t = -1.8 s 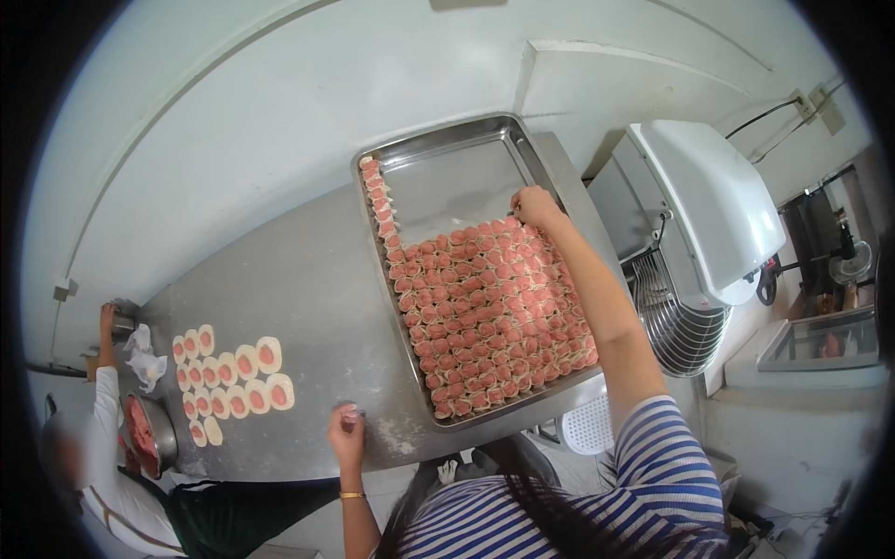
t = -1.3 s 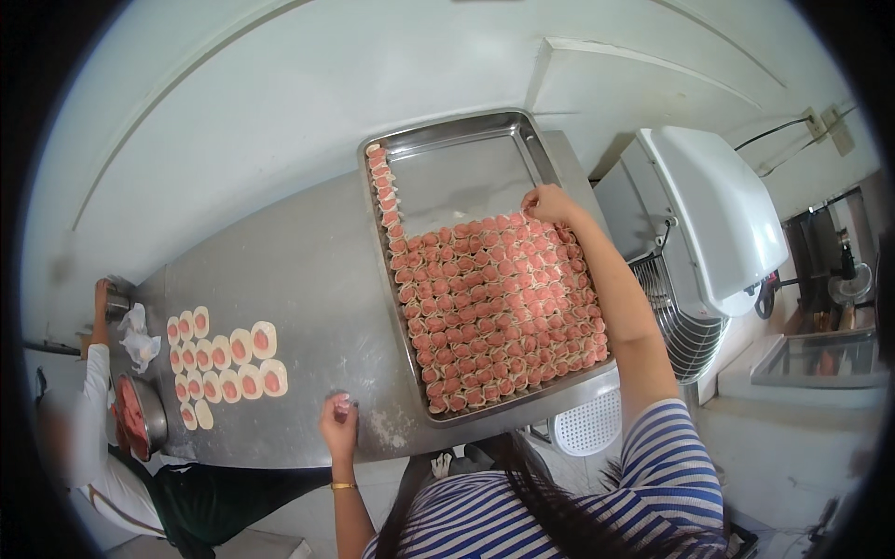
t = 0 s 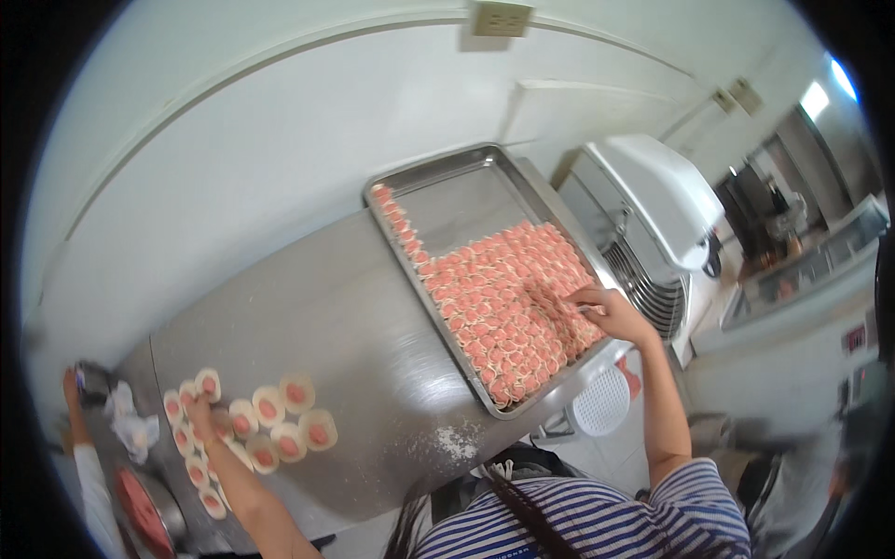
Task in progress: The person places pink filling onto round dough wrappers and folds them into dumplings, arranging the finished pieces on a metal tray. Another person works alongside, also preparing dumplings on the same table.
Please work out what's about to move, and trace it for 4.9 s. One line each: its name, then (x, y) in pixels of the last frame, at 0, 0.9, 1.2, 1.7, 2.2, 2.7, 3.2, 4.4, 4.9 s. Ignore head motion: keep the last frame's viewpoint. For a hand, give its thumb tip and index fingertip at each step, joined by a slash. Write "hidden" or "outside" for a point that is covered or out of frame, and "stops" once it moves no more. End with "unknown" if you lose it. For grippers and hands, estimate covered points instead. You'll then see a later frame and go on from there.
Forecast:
dough wrapper with pink filling: (208, 384) (401, 418) (409, 418) (412, 418) (420, 418) (427, 427) (436, 435) (439, 436) (452, 405)
left hand: (201, 392)/(202, 392) (383, 417)/(387, 402) (390, 424)/(390, 410) (404, 422)/(399, 416) (410, 424)/(397, 411) (430, 429)/(419, 421) (441, 437)/(431, 424) (440, 433)/(429, 430) (399, 446)/(395, 440)
right hand: (588, 315)/(570, 300) (421, 402)/(417, 405) (427, 407)/(420, 404) (425, 414)/(417, 402) (437, 409)/(427, 394) (443, 412)/(425, 404) (451, 426)/(436, 418) (453, 428)/(439, 420) (454, 411)/(437, 403)

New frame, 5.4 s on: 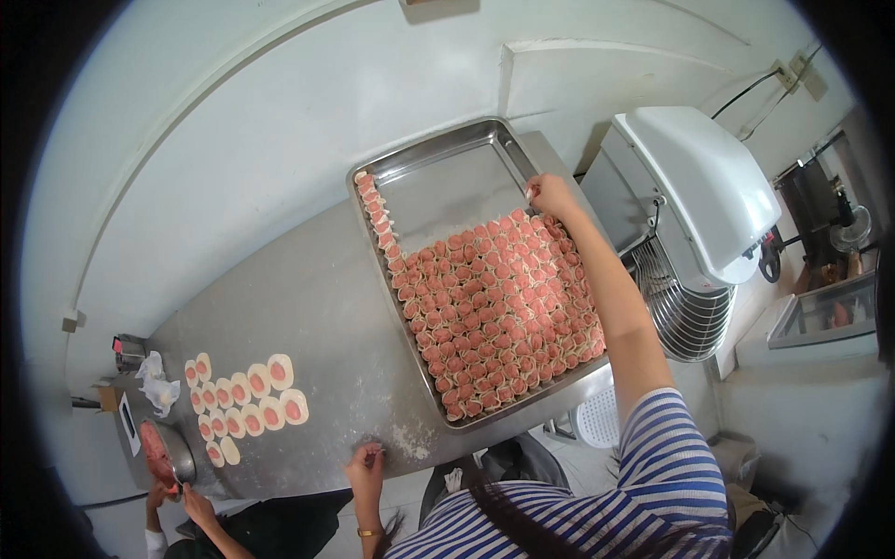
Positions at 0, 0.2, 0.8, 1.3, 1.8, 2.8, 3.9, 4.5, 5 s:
dough wrapper with pink filling: (203, 366) (203, 366) (203, 366) (203, 366) (203, 366) (199, 364) (384, 420) (373, 425) (389, 425)
left hand: (378, 453)/(377, 448) (382, 456)/(382, 450) (381, 448)/(380, 442) (364, 448)/(364, 443) (226, 398)/(225, 397) (189, 375)/(191, 367) (377, 432)/(375, 417) (369, 424)/(369, 422) (382, 432)/(378, 430)
right hand: (533, 198)/(526, 190) (527, 207)/(520, 202) (533, 210)/(523, 208) (533, 207)/(522, 205) (545, 195)/(527, 184) (446, 371)/(425, 354) (401, 418)/(393, 407) (387, 429)/(383, 416) (404, 425)/(394, 411)

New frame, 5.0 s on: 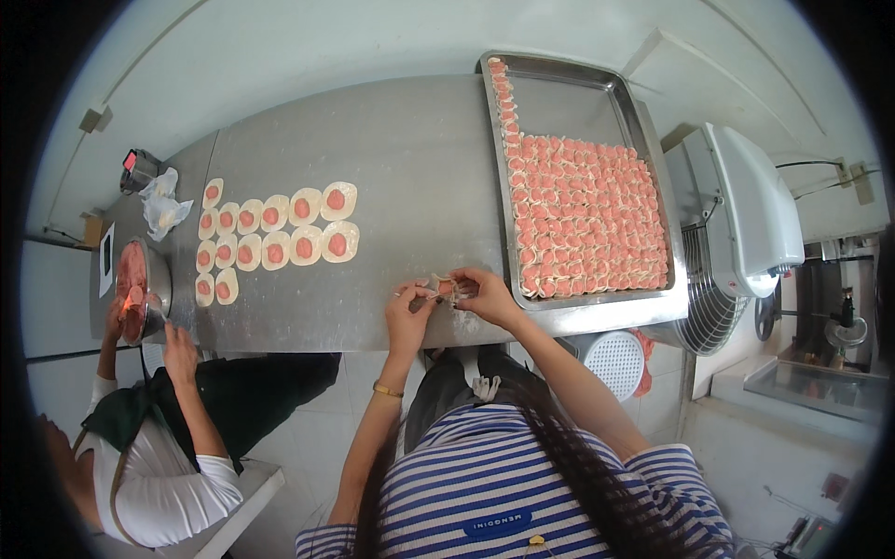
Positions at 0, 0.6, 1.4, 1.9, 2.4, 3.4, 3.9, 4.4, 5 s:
dough wrapper with pink filling: (446, 288) (451, 299) (451, 297) (453, 295) (457, 289) (558, 208) (633, 142) (626, 145) (634, 153)
left hand: (430, 298)/(426, 294) (446, 308)/(441, 296) (451, 306)/(444, 293) (451, 304)/(443, 295) (453, 300)/(447, 290) (415, 304)/(412, 295) (423, 312)/(417, 307) stops
right hand: (456, 295)/(450, 279) (462, 297)/(454, 285) (460, 304)/(452, 286) (472, 296)/(460, 277) (471, 295)/(460, 273) (550, 219)/(541, 201) (628, 147)/(622, 141) (617, 156)/(615, 151) (626, 153)/(620, 152)

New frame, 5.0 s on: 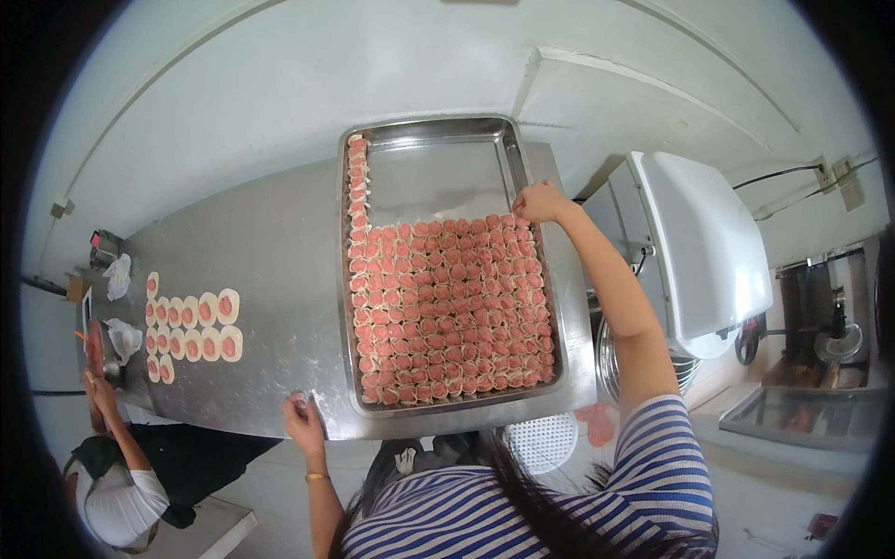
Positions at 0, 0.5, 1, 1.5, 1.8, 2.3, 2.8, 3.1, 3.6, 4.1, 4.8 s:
right hand: (522, 213)/(517, 212) (521, 206)/(512, 204) (409, 216)/(400, 211) (366, 238)/(369, 235) (378, 222)/(379, 223) (402, 218)/(399, 221) (392, 221)/(393, 225) (399, 217)/(398, 219) (397, 223)/(401, 227) (393, 219)/(396, 224) (419, 213)/(415, 213)

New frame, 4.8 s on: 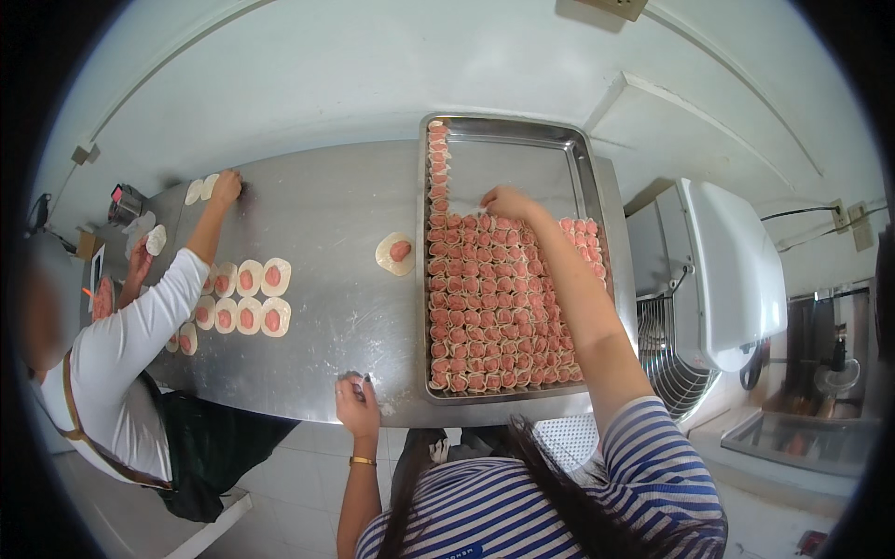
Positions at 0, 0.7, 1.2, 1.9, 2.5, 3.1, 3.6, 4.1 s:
right hand: (489, 207)/(482, 207) (510, 212)/(508, 212) (519, 215)/(520, 215) (532, 213)/(529, 213) (542, 213)/(542, 211) (542, 216)/(541, 215) (545, 216)/(550, 215) (551, 215)/(563, 212)

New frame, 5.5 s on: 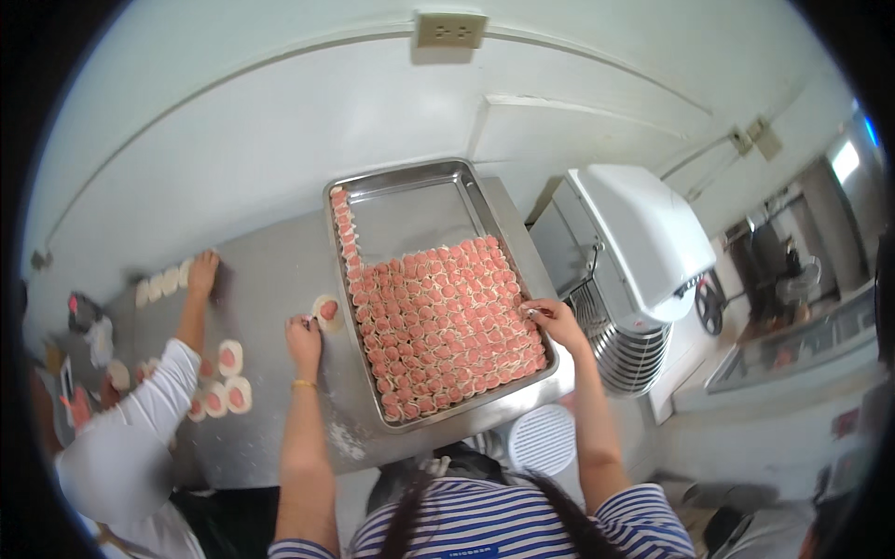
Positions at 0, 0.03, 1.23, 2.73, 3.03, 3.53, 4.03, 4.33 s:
dough wrapper with pink filling: (327, 312) (327, 312) (326, 399) (319, 415) (327, 422) (317, 427) stops
left hand: (306, 323)/(300, 321) (307, 326)/(302, 325) (326, 424)/(320, 426) (312, 419)/(309, 407) (318, 427)/(317, 412) (318, 431)/(317, 413) (316, 428)/(311, 425) (318, 435)/(307, 422)
right hand: (529, 316)/(521, 305) (527, 309)/(518, 298) (454, 240)/(449, 238) (340, 405)/(337, 401) (351, 411)/(346, 402) (344, 423)/(333, 408) stops

